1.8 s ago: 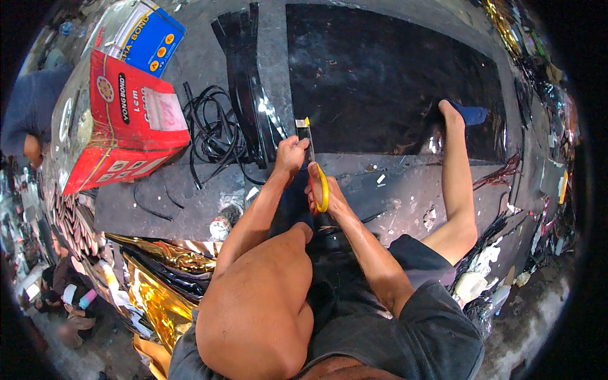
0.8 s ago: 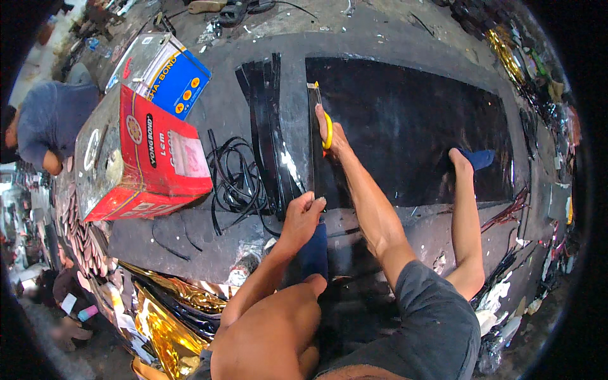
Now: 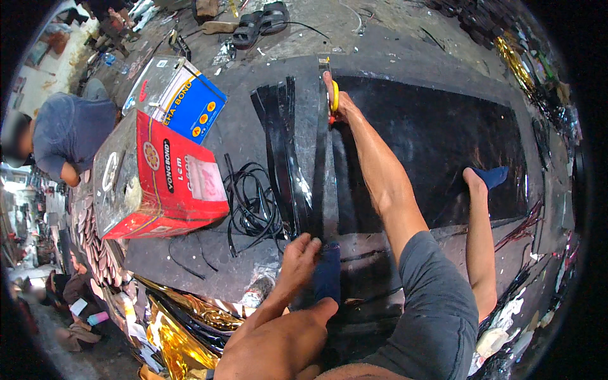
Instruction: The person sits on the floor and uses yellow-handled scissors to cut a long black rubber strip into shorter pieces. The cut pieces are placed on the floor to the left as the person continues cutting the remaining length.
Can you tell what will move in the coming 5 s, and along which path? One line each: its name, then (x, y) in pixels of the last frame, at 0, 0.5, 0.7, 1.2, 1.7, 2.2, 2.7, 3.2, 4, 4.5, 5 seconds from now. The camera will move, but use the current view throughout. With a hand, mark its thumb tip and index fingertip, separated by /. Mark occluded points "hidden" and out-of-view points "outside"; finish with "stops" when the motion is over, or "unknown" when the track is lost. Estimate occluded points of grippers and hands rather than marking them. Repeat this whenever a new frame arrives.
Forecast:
yellow and orange scissors: (330, 90) (361, 141) (383, 199) (365, 283) (359, 270) (359, 261) (358, 258) (357, 257) (354, 235) (349, 176) (343, 99)
black rubber strip: (319, 157) (307, 158) stops
left hand: (319, 240)/(313, 252) (341, 220)/(333, 210) (345, 214)/(331, 204) (347, 206)/(342, 214) (347, 206)/(344, 213) (353, 215)/(349, 222) (347, 220)/(341, 227) (348, 221)/(345, 229) (349, 220)/(347, 227) (348, 224)/(342, 232) (345, 239)/(342, 245)
right hand: (327, 76)/(328, 104) (369, 130)/(360, 158) (393, 189)/(374, 214) (376, 282)/(356, 304) (366, 265)/(350, 289) (362, 258)/(353, 281) (357, 256)/(350, 276) (357, 253)/(350, 277) (355, 229)/(349, 257) (350, 166)/(348, 194) (339, 87)/(340, 117)

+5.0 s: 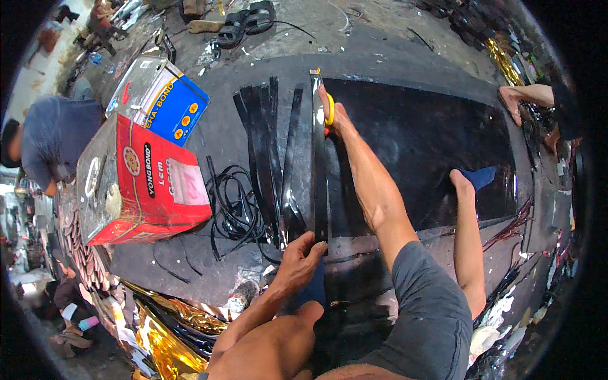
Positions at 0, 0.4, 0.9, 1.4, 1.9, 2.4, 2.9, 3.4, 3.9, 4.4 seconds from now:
yellow and orange scissors: (324, 100) (330, 105) (361, 260) (346, 278) (351, 266) (349, 262) (348, 258) (347, 251) (343, 187) (332, 104)
large black rubber sheet: (418, 152) (418, 152) (418, 152) (418, 163) (418, 163) (419, 163) (418, 163) (418, 165) (426, 159) (426, 159)
black rubber strip: (320, 160) (298, 170) stops
black rubber strip: hidden hidden hidden hidden hidden hidden hidden hidden (333, 175) (330, 163)
left hand: (327, 243)/(324, 249) (306, 240)/(291, 228) (338, 213)/(326, 207) (336, 208)/(333, 214) (337, 206)/(332, 214) (341, 224)/(335, 230) (340, 224)/(338, 230) (339, 224)/(336, 233) (341, 226)/(337, 234) (338, 242)/(333, 252)
right hand: (320, 87)/(321, 117) (330, 93)/(329, 123) (372, 257)/(352, 280) (352, 277)/(338, 297) (356, 262)/(343, 284) (349, 262)/(344, 283) (349, 259)/(344, 279) (348, 249)/(343, 272) (342, 176)/(339, 208) (329, 91)/(329, 122)

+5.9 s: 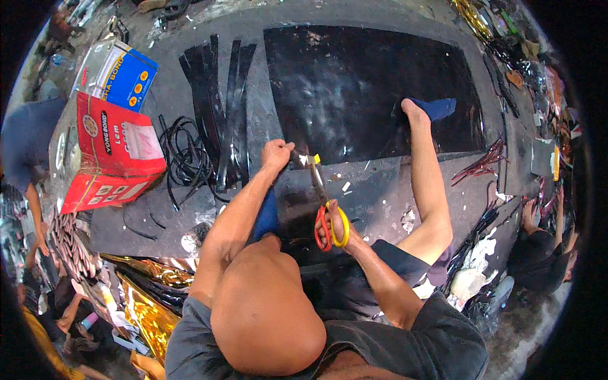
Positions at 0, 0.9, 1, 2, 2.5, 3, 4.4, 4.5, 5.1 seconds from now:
yellow and orange scissors: (325, 203) (312, 194) (312, 194) (306, 184) (301, 160) (285, 82) (328, 146) (331, 154) (317, 204)
black rubber strip: hidden hidden hidden hidden hidden (279, 103) (250, 113) stops
left hand: (291, 145)/(287, 153) (301, 151)/(297, 160) (303, 155)/(300, 162) (297, 158)/(294, 165) (296, 156)/(293, 165) (293, 159)/(288, 169) (297, 149)/(287, 144) (298, 150)/(287, 145) (300, 146)/(296, 154)
right hand: (332, 198)/(319, 226) (314, 191)/(309, 218) (314, 191)/(309, 218) (302, 181)/(305, 207) (298, 153)/(300, 183) (279, 69)/(288, 95) (337, 134)/(320, 162) (341, 148)/(324, 176) (321, 201)/(311, 227)

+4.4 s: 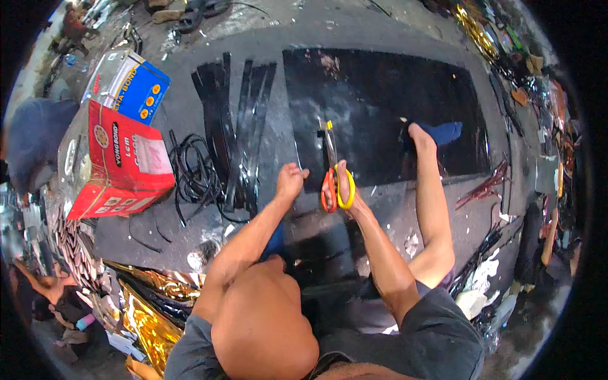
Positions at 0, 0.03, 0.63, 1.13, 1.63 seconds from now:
yellow and orange scissors: (334, 168) (337, 176) (321, 225) (326, 227) (326, 221)
left hand: (304, 169)/(294, 164) (305, 170)/(294, 164) (307, 166)/(303, 174) stops
right hand: (343, 157)/(327, 184) (347, 170)/(330, 197) (326, 222)/(316, 247) (330, 222)/(322, 250) (332, 215)/(323, 243)

